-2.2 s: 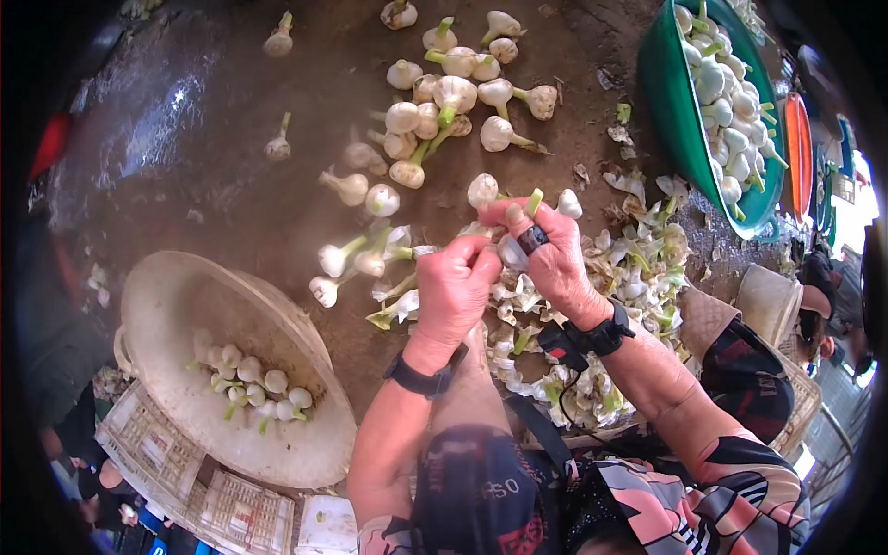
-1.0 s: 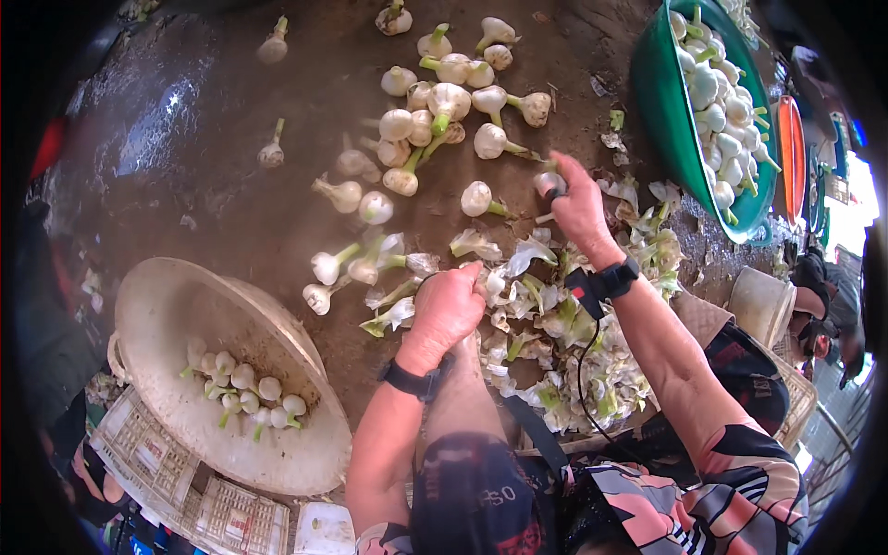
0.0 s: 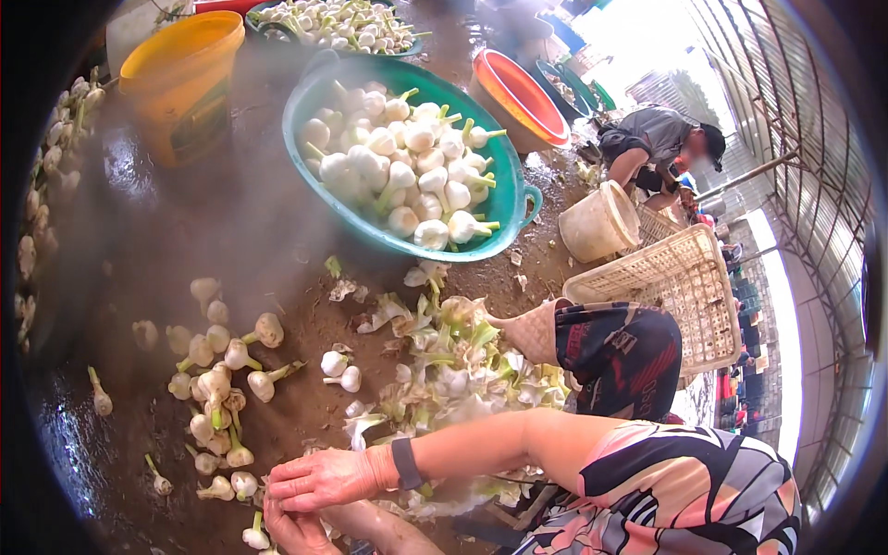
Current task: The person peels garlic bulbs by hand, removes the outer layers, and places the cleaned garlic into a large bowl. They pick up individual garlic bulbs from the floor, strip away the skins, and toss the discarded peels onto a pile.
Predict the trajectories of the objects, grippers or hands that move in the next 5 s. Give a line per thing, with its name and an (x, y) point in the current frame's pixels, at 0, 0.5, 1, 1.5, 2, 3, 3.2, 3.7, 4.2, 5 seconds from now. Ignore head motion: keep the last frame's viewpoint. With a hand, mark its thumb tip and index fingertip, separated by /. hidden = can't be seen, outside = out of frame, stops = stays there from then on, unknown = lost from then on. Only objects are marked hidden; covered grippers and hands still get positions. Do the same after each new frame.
garlic bulb with green stem: (273, 455) (264, 467) (282, 419) (285, 468) (278, 469) (291, 474) (294, 475) (307, 429) (280, 451) (280, 451)
garlic bulb with long stem: (261, 384) (261, 384) (261, 384) (261, 384) (261, 384) (261, 384) (261, 384) (261, 384) (260, 388) (279, 477)
left hand: (277, 488)/(278, 470) (277, 482)/(268, 470) (326, 470)/(324, 454) (284, 468)/(272, 454) (293, 479)/(283, 471) (316, 458)/(322, 459) (320, 463)/(325, 463) (330, 481)/(336, 485) (312, 475)/(306, 458) (269, 480)/(261, 461)
right hand: (312, 495)/(288, 498) (265, 474)/(250, 446) (294, 419)/(278, 390) (307, 471)/(281, 441) (270, 434)/(272, 439) (299, 459)/(286, 450) (301, 456)/(289, 448) (318, 363)/(294, 385) (285, 394)/(261, 370) (300, 473)/(269, 460)

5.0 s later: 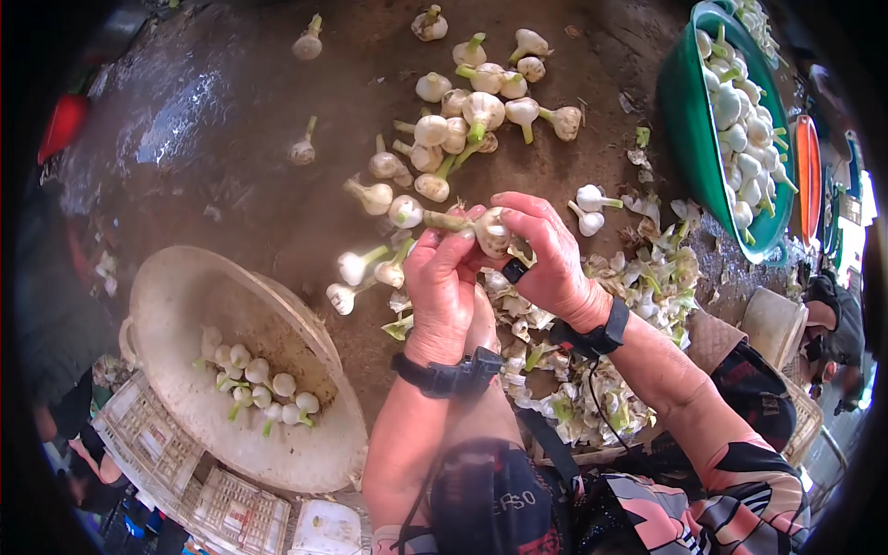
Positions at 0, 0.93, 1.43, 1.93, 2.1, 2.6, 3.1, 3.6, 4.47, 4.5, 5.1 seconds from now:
garlic bulb with long stem: (491, 232) (487, 282) (538, 252) (526, 270) (540, 262) (309, 333) (242, 352) stops
brownish garlic bulb: (566, 122) (566, 122) (566, 122) (566, 122) (566, 122) (566, 122) (576, 141) (486, 242) (487, 233) (489, 233) (516, 226)
left hand: (465, 226)/(466, 205) (472, 282)/(475, 268) (523, 264)/(515, 252) (511, 270)/(511, 273) (494, 256)/(504, 263) (481, 275)/(486, 256) (494, 231)/(485, 213) (465, 230)/(455, 211) (483, 263)/(490, 254) (491, 269)/(501, 261) (518, 246)/(495, 218)
right hand: (496, 248)/(505, 208) (492, 268)/(491, 240) (562, 209)/(528, 217) (520, 228)/(498, 242) (573, 191)/(520, 208) (381, 353)/(327, 278) (565, 147)/(581, 113) (499, 260)/(486, 204) (496, 246)/(491, 210) (493, 247)/(485, 215) (552, 202)/(519, 193)

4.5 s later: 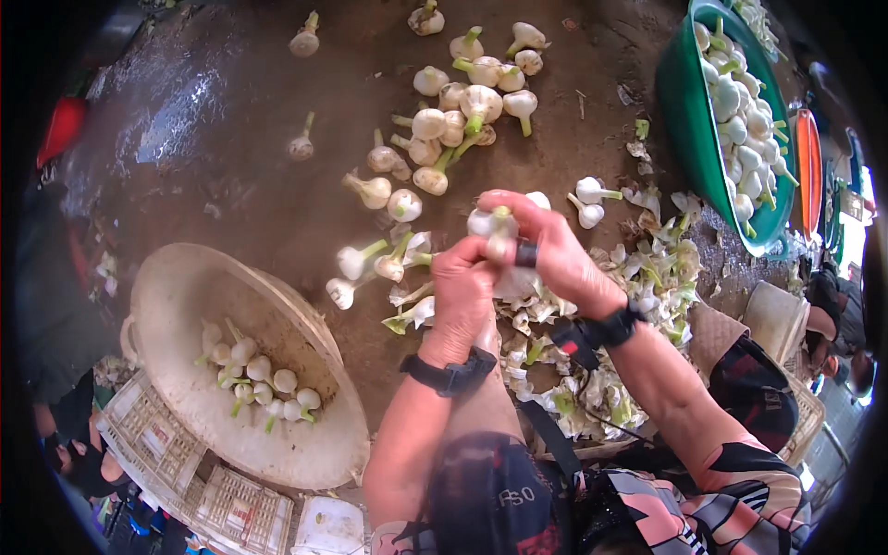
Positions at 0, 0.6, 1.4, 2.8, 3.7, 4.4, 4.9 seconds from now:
brownish garlic bulb: (488, 225) (516, 217) (490, 225) (580, 195) (303, 371) stops
large garlic bulb with thick green stem: (480, 104) (480, 104) (480, 104) (480, 104) (441, 122) (424, 244) (482, 231)
left hand: (491, 261)/(501, 253) (518, 238)/(494, 209) (498, 232)/(491, 216) (489, 273)/(480, 290) (477, 201)/(450, 164) (412, 244)/(424, 248) (467, 255)/(474, 238)
right hand: (493, 238)/(484, 207) (551, 193)/(518, 184) (523, 202)/(498, 198) (612, 161)/(575, 150) (500, 149)/(465, 113) (477, 261)/(459, 211) (507, 229)/(494, 219)

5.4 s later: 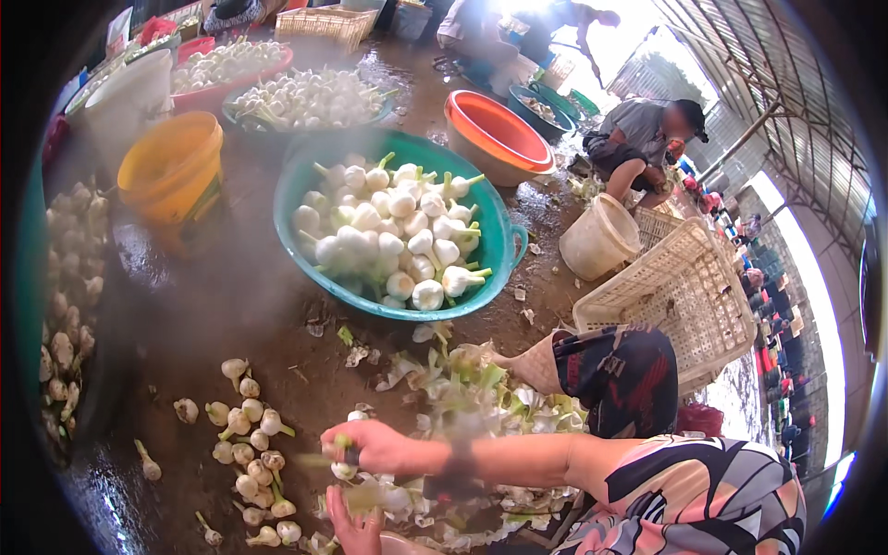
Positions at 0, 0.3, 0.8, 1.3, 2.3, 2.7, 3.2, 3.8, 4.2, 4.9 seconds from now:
large garlic bulb with thick green stem: (340, 447) (345, 500) (349, 456) (361, 480) (357, 464) (352, 481) (362, 486) (342, 446) (326, 440) (326, 440)
white garlic bulb with short stem: (271, 422) (271, 422) (271, 422) (271, 422) (271, 422) (271, 422) (271, 422) (271, 422) (272, 423) (327, 498)
left hand: (364, 508)/(345, 490) (352, 499)/(342, 495) (394, 513)/(354, 480) (353, 495)/(352, 489) (348, 508)/(353, 509) (355, 490)/(351, 484) (361, 499)/(364, 498) (352, 512)/(350, 502) (339, 511)/(310, 497) (316, 510)/(302, 502)
right hand: (326, 450)/(332, 450) (345, 504)/(329, 483) (352, 419)/(313, 424) (328, 457)/(315, 460) (333, 438)/(325, 439) (332, 477)/(321, 469) (338, 482)/(331, 475) (317, 422)/(310, 425) (269, 425)/(263, 401) (339, 508)/(308, 491)

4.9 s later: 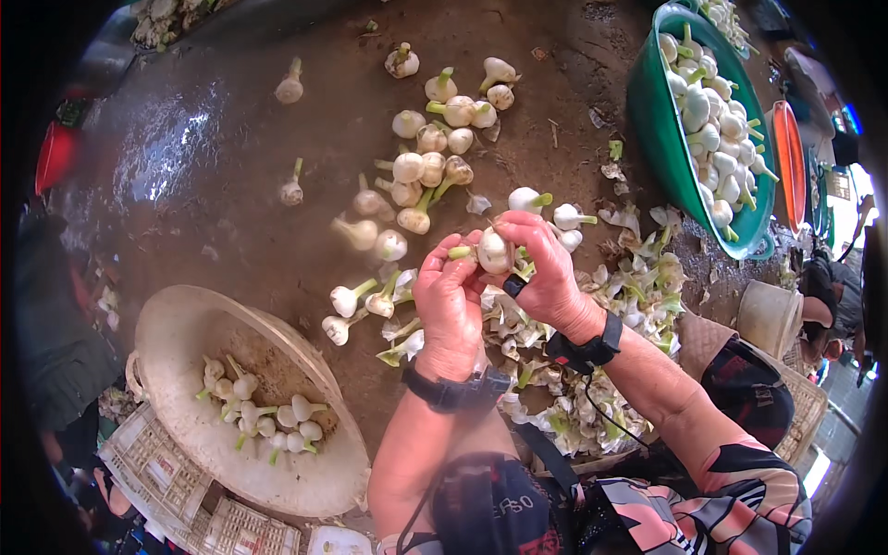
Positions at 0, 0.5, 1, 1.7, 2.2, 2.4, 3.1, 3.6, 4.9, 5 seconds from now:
white garlic bulb with short stem: (494, 250) (489, 248) (473, 250) (440, 267) (456, 262) (445, 259) (536, 231) (517, 255) (553, 255) (560, 237)
left hand: (468, 250)/(457, 229) (460, 270)/(466, 255) (446, 259)/(437, 234) (419, 267)/(424, 246) (433, 288)/(427, 276) (449, 279)/(439, 269) (489, 270)/(488, 259) (517, 273)/(506, 268) (464, 285)/(459, 296) (466, 302)/(460, 316)
right hand: (494, 269)/(500, 225) (497, 226)/(485, 244) (484, 277)/(479, 205) (459, 291)/(460, 230) (478, 235)/(470, 271) (459, 296)/(461, 240) (560, 221)/(541, 208) (527, 257)/(517, 227) (585, 219)/(550, 215) (590, 204)/(555, 198)

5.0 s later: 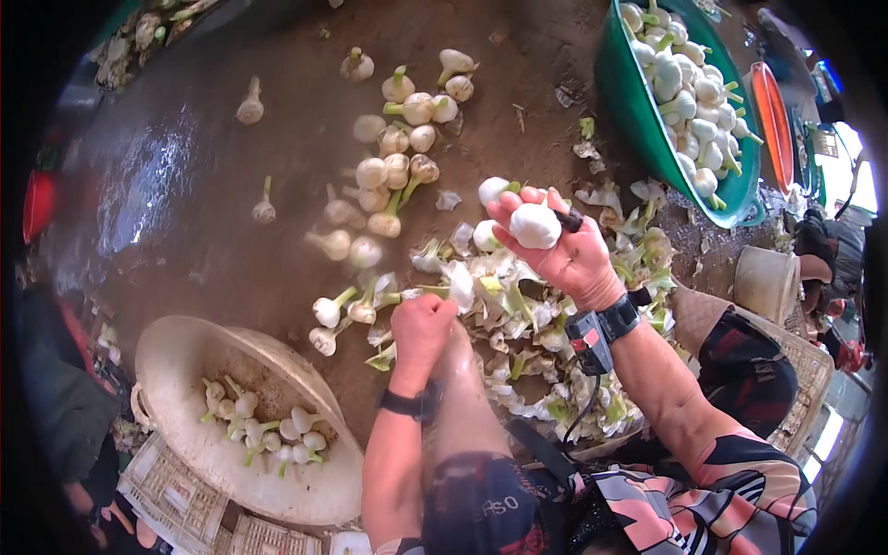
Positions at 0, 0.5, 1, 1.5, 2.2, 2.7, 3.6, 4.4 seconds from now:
garlic bulb with pale stem: (455, 62) (455, 62) (469, 56) (425, 255) (437, 249) (426, 256) (549, 198) (486, 257)
left hand: (449, 299)/(445, 313) (433, 264)/(432, 239) (437, 253)/(431, 235) (404, 258)/(411, 229) (418, 265)/(415, 257) (407, 267)/(408, 244) (449, 274)/(456, 263) (470, 261)/(471, 267)
right hand: (561, 189)/(524, 186) (508, 167)/(499, 149) (471, 68)/(475, 41) (457, 279)/(445, 229) (450, 212)/(443, 242) (447, 265)/(441, 207) (582, 165)/(543, 165) (481, 233)/(462, 227)

